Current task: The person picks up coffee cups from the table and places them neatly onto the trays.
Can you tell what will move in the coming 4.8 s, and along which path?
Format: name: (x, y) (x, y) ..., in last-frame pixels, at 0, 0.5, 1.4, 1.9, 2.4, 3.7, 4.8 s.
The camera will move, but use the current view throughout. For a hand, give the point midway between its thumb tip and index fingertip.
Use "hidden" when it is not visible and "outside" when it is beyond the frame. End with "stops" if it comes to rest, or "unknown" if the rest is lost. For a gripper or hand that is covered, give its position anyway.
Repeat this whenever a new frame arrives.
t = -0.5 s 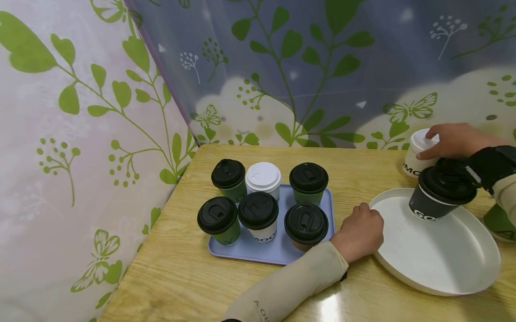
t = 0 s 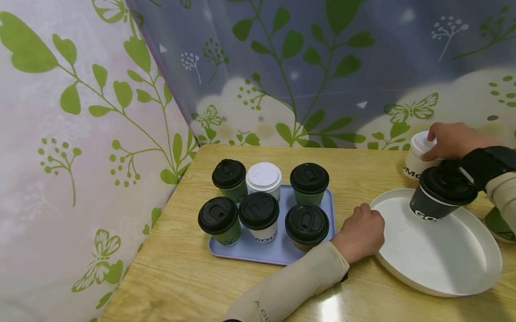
white paper cup with white lid: hidden (420, 154) (415, 128) (422, 130) (421, 151) (412, 195) (406, 200)

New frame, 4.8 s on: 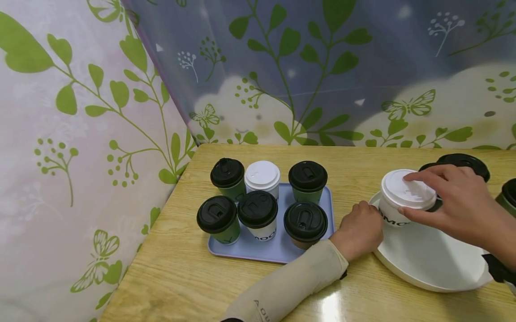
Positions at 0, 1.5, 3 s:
right hand: (395, 195) (385, 190) (391, 192)

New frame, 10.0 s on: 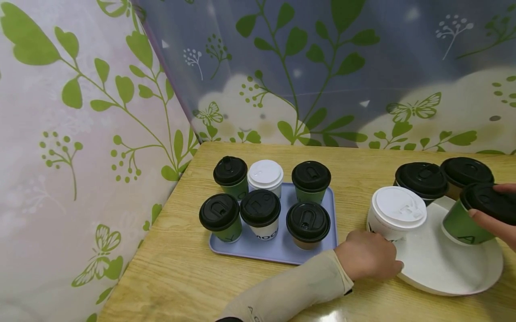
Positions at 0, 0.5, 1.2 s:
right hand: (477, 192) (472, 192) (466, 188)

